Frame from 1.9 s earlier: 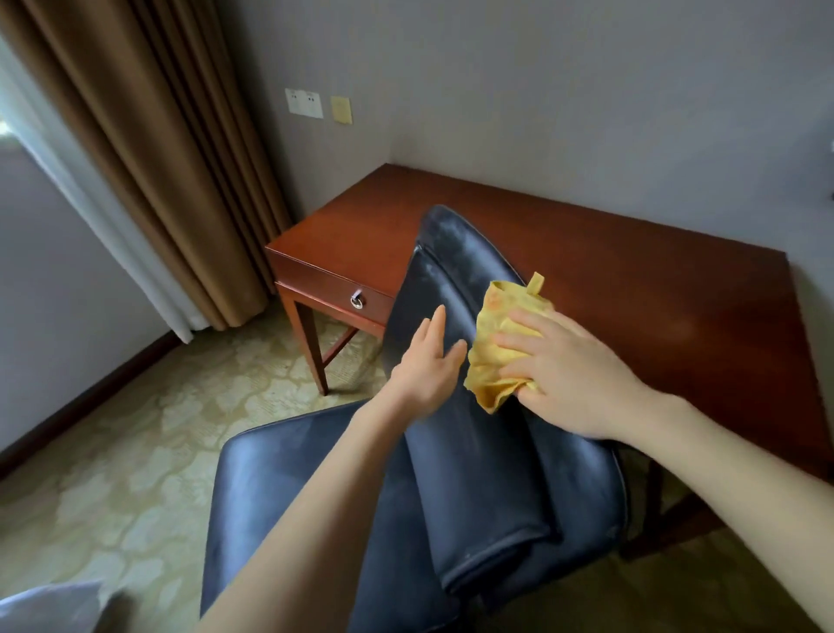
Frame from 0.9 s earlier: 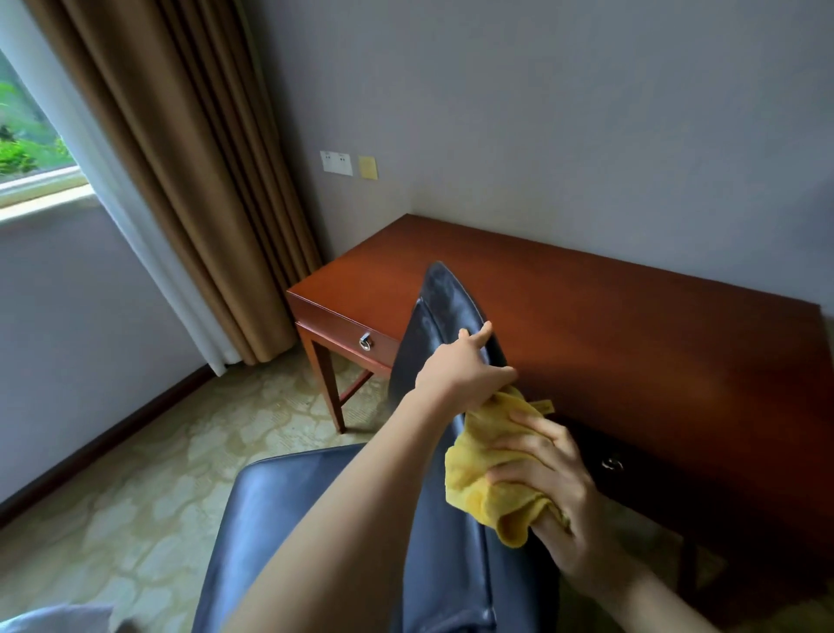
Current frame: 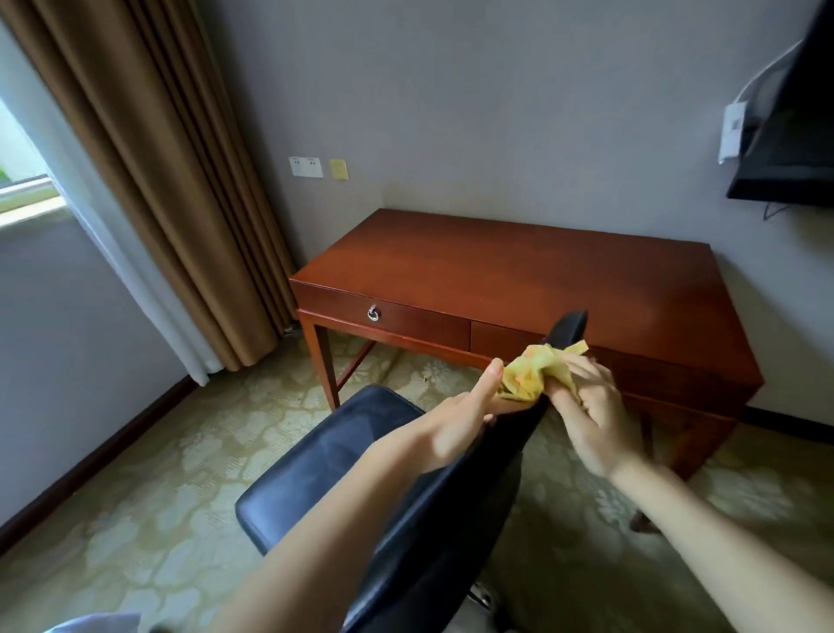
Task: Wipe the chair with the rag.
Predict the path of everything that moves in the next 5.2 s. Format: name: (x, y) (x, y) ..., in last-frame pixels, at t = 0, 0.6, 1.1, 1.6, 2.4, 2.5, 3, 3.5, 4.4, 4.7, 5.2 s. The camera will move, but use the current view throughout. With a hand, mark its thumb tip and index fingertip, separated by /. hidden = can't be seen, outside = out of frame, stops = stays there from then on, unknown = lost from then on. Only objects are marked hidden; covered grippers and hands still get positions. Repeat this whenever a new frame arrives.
yellow rag: (538, 371) (494, 481) (353, 612) (181, 608) (135, 330) (127, 344) (157, 500) (265, 521) (148, 385) (98, 466) outside
black leather swivel chair: (424, 509) outside outside (276, 551) (125, 513) (136, 513) (231, 511) (253, 537) (95, 530) (71, 618) outside
left hand: (501, 360)/(529, 401) (268, 533)/(333, 581) (150, 579)/(155, 524) (39, 530)/(26, 503) (29, 478)/(20, 442) (22, 480)/(23, 441) (52, 479)/(24, 449) (74, 497)/(55, 472) (55, 436)/(66, 435) (13, 491)/(71, 457) (40, 502)/(98, 463)
right hand: (544, 374)/(521, 365) (510, 489)/(493, 487) outside/(337, 623) outside/(138, 600) (108, 342)/(135, 354) (99, 360)/(128, 365) (138, 552)/(156, 495) (267, 488)/(248, 501) (153, 336)/(150, 341) (70, 426)/(80, 419) outside

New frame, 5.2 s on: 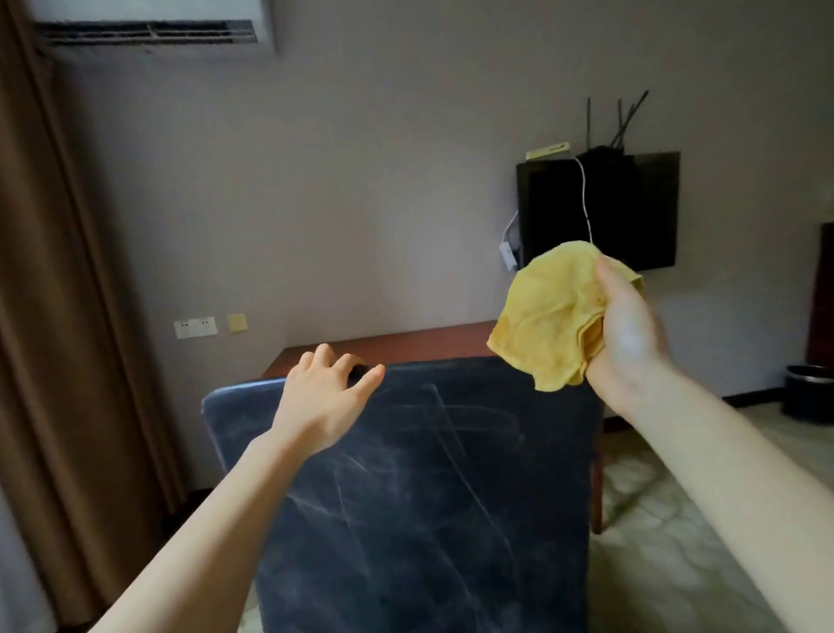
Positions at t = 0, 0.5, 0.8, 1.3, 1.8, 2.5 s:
yellow rag: (558, 316) (625, 325) (579, 344) (420, 354) (572, 328) (487, 357)
black leather swivel chair: (424, 502) (439, 491) (424, 484) (426, 489) (421, 479) (411, 500)
left hand: (374, 360)/(369, 362) (406, 363)/(406, 330) (342, 371)/(346, 371) (332, 368)/(336, 384) stops
right hand: (595, 256)/(566, 260) (609, 338)/(620, 327) (550, 342)/(572, 333) (380, 378)/(376, 353) (552, 329)/(553, 320) (445, 356)/(433, 342)

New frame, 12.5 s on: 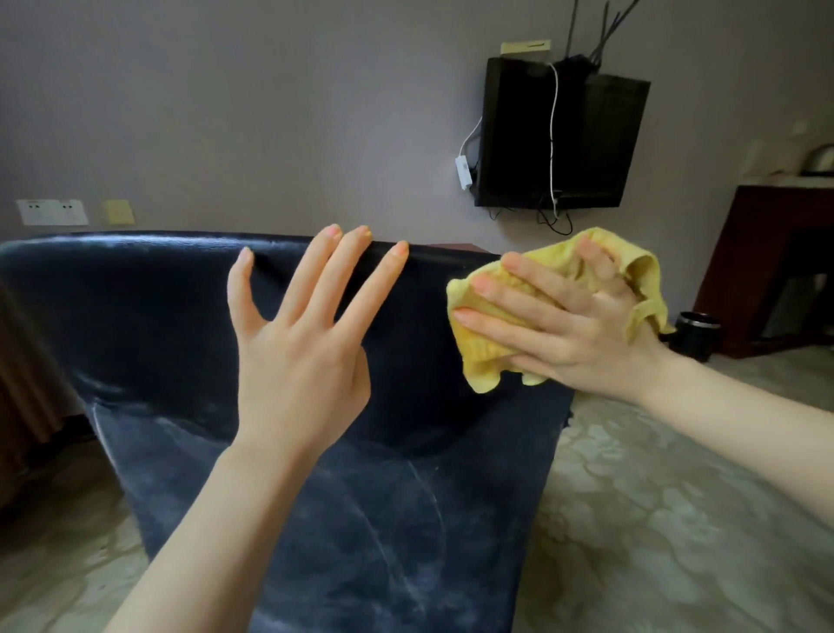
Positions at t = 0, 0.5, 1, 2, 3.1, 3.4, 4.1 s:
yellow rag: (554, 298) (551, 317) (547, 337) (537, 357) (489, 444) (481, 459) (456, 380)
black leather swivel chair: (339, 437) (341, 430) (343, 435) (335, 452) (342, 459) (353, 459) (353, 421)
left hand: (319, 339)/(385, 238) (269, 344)/(313, 243) (267, 341)/(306, 245) (266, 363)/(287, 257) (276, 362)/(294, 249) (305, 368)/(334, 249) (290, 482)/(288, 374)

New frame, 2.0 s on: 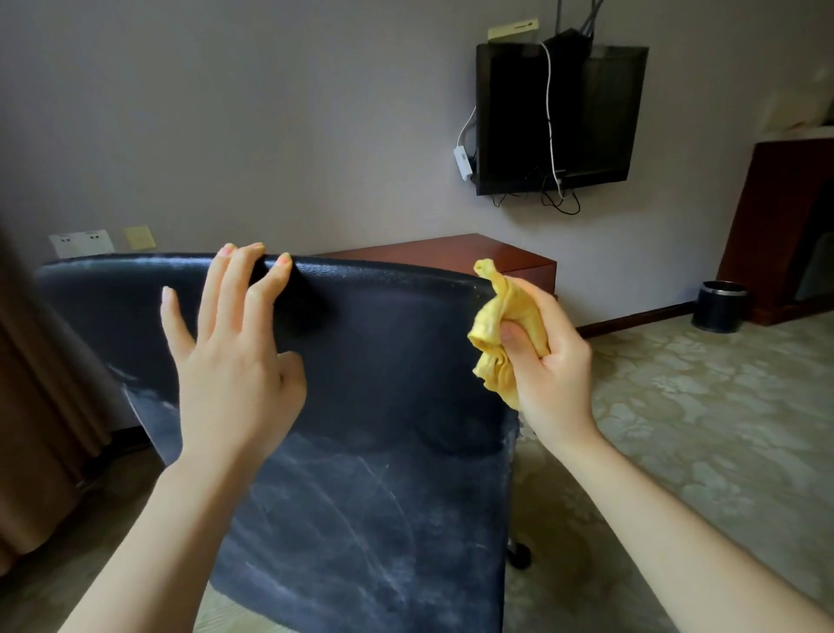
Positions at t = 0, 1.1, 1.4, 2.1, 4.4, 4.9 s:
yellow rag: (503, 337) (482, 423) (479, 438) (442, 365) (549, 366) (454, 362)
black leather swivel chair: (332, 437) (338, 443) (346, 441) (352, 410) (372, 395) (369, 394)
left hand: (265, 363)/(273, 267) (272, 362)/(278, 259) (297, 364)/(312, 256) (301, 469)/(288, 371) (324, 463)/(294, 378) (309, 459)/(278, 380)

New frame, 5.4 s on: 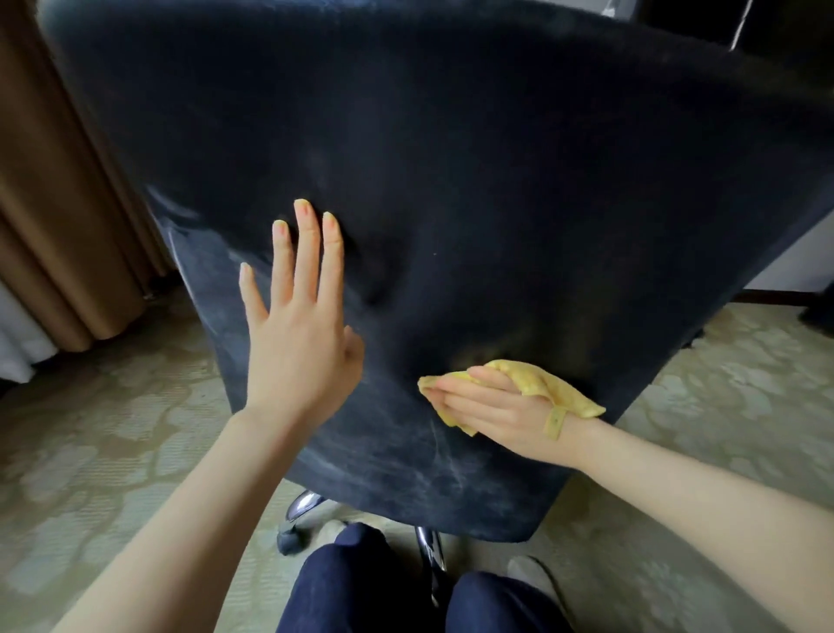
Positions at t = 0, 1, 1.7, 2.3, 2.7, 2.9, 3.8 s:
yellow rag: (511, 392) (394, 283) (484, 314) (393, 243) (428, 343) (470, 338) (353, 294)
black leather swivel chair: (437, 268) (399, 256) (431, 293) (440, 301) (455, 295) (472, 295) (456, 278)
left hand: (340, 332)/(323, 220) (270, 346)/(261, 244) (219, 157)/outside (215, 130)/outside (272, 126)/outside (355, 126)/outside (269, 391)/(253, 294)
right hand: (480, 418)/(457, 424) (362, 296)/(329, 265) (452, 337)/(409, 325) (350, 240)/(290, 209) (399, 348)/(359, 330) (443, 361)/(400, 349) (322, 305)/(268, 274)

